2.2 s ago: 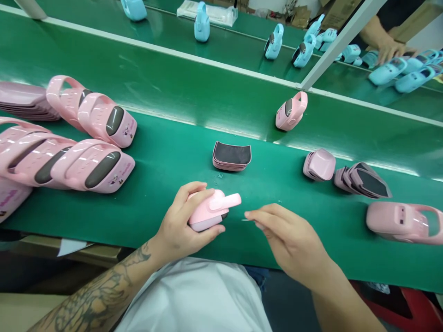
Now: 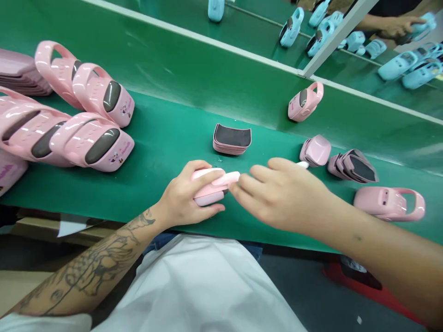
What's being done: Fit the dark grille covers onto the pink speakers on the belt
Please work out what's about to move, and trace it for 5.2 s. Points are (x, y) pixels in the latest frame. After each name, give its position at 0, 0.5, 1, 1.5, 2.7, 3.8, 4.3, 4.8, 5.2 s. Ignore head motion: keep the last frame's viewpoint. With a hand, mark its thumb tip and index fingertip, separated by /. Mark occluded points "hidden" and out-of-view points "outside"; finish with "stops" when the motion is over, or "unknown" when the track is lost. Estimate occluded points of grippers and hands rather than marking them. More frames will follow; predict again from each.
pink speaker with cartoon front cover: (210, 186) (191, 178) (186, 174) (182, 178) (196, 190) (213, 226) (245, 231) (196, 220) (216, 207)
small white screwdriver: (284, 169) hidden hidden hidden hidden hidden hidden hidden (251, 194)
left hand: (220, 203)/(221, 172) (172, 168)/(182, 156) (169, 172)/(173, 152) (174, 196)/(163, 164) (186, 203)/(177, 162) (201, 225)/(200, 193) (234, 233)/(236, 188) (209, 196)/(206, 191) (228, 191)/(224, 197)
right hand: (249, 188)/(245, 194) (220, 201)/(204, 193) (221, 198)/(205, 188) (219, 193)/(205, 186) (217, 211)/(224, 209) (228, 226)/(231, 238) (272, 190)/(262, 196) (247, 197)/(234, 194) (255, 200)/(242, 195)

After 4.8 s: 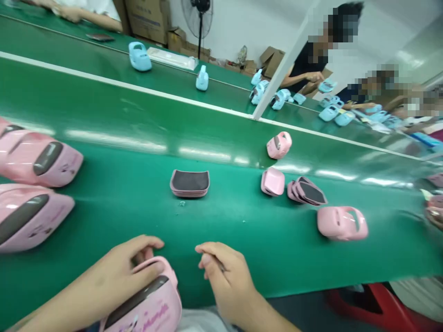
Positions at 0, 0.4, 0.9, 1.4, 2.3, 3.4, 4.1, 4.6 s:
pink speaker with cartoon front cover: (147, 302) (163, 284) (165, 279) (164, 280) (173, 283) (178, 256) (175, 246) (176, 237)
small white screwdriver: hidden (204, 255) hidden hidden (236, 263) (246, 223) (246, 223) (252, 209)
left hand: (166, 261)/(166, 251) (176, 258)/(178, 263) (174, 256)/(178, 250) (177, 258)/(177, 251) (177, 269)/(178, 262) (175, 229)/(183, 214) (175, 272)/(180, 224) (171, 256)/(172, 221)
right hand: (205, 256)/(193, 253) (211, 260)/(197, 256) (203, 275)/(185, 269) (209, 276)/(188, 268) (197, 287)/(197, 287) (200, 267)/(197, 240) (184, 269)/(186, 229) (251, 214)/(251, 205)

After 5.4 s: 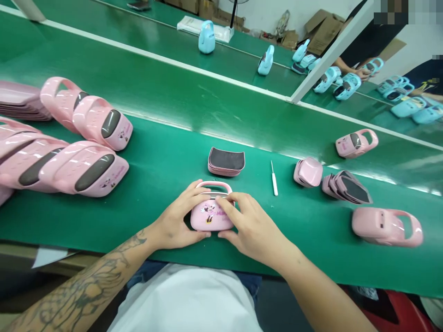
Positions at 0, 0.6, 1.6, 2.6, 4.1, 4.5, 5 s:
pink speaker with cartoon front cover: (212, 210) (225, 213) (201, 224) (200, 270) (201, 267) (201, 271) (202, 283)
left hand: (209, 232)/(213, 197) (212, 245)/(203, 196) (206, 264)/(198, 192) outside/(214, 235) (212, 330)/(217, 245) outside/(217, 251) outside/(222, 270)
right hand: (222, 230)/(213, 202) (221, 230)/(230, 194) (200, 263)/(209, 199) (205, 330)/(213, 233) (213, 328)/(220, 231) (206, 331)/(217, 229) outside/(224, 231)

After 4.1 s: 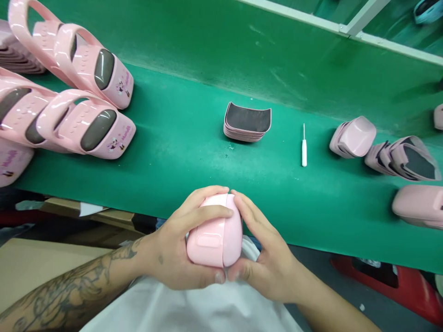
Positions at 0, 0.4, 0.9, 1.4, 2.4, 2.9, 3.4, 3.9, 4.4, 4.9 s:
pink speaker with cartoon front cover: (215, 232) (215, 236) (217, 248) (217, 251) (221, 239) (219, 237) (218, 176) (207, 163) (209, 168) (220, 176)
left hand: (227, 288)/(234, 213) (226, 294)/(234, 220) (221, 303)/(241, 240) (221, 305)/(239, 249) (229, 287)/(244, 241) (229, 283)/(241, 237) (239, 241)/(166, 140) (164, 160)/(198, 134) (163, 145)/(209, 138) (213, 200)/(208, 149)
right hand: (228, 286)/(237, 199) (222, 286)/(233, 196) (220, 312)/(242, 199) (221, 324)/(242, 202) (228, 284)/(237, 196) (226, 283)/(235, 195) (269, 172)/(227, 156) (209, 199)/(217, 164) (214, 203)/(217, 177) (245, 186)/(253, 145)

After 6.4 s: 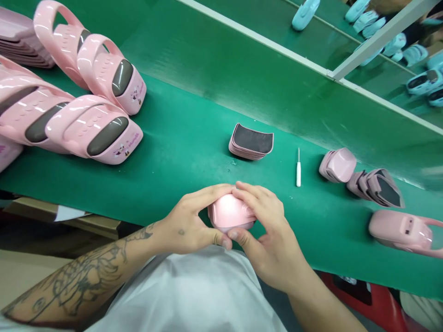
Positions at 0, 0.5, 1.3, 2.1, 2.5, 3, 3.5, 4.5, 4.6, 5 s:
pink speaker with cartoon front cover: (232, 213) (221, 192) (235, 207) (249, 207) (254, 206) (251, 206) (250, 206) (245, 197) (246, 194) (285, 175)
left hand: (236, 247)/(239, 190) (202, 196)/(210, 166) (230, 230)/(236, 176) (248, 225)/(250, 188) (258, 231)/(257, 193) (241, 239)/(260, 191) (248, 235)/(264, 195) (238, 212)/(247, 177) (239, 213)/(243, 170) (272, 213)/(265, 152)
right hand: (227, 229)/(231, 195) (233, 211)/(267, 166) (227, 233)/(243, 176) (253, 233)/(252, 183) (255, 233)/(260, 186) (252, 236)/(259, 181) (253, 237)/(255, 184) (246, 217)/(251, 174) (252, 209)/(252, 172) (317, 194)/(294, 157)

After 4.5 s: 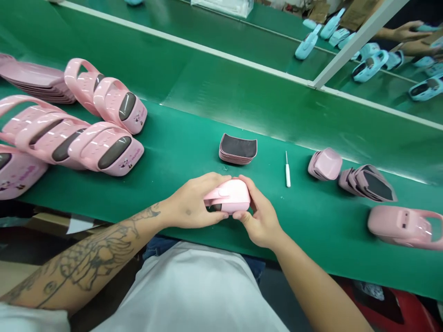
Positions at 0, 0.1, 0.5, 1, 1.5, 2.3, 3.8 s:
pink speaker with cartoon front cover: (230, 197) (230, 194) (258, 175) (240, 177) (235, 106) (309, 69) (309, 69)
plain pink speaker with handle: (406, 226) (406, 226) (406, 226) (406, 226) (406, 226) (406, 226) (238, 182)
left hand: (227, 213)/(234, 181) (227, 213)/(230, 174) (245, 206)/(240, 157) (225, 197)/(218, 145) (220, 111)/(210, 85) (229, 135)/(229, 134) (243, 180)/(249, 151)
right hand: (233, 215)/(238, 178) (237, 208)/(240, 176) (286, 189)/(272, 160) (241, 203)/(254, 163) (240, 109)/(250, 110) (303, 120)/(309, 116) (308, 137)/(275, 135)

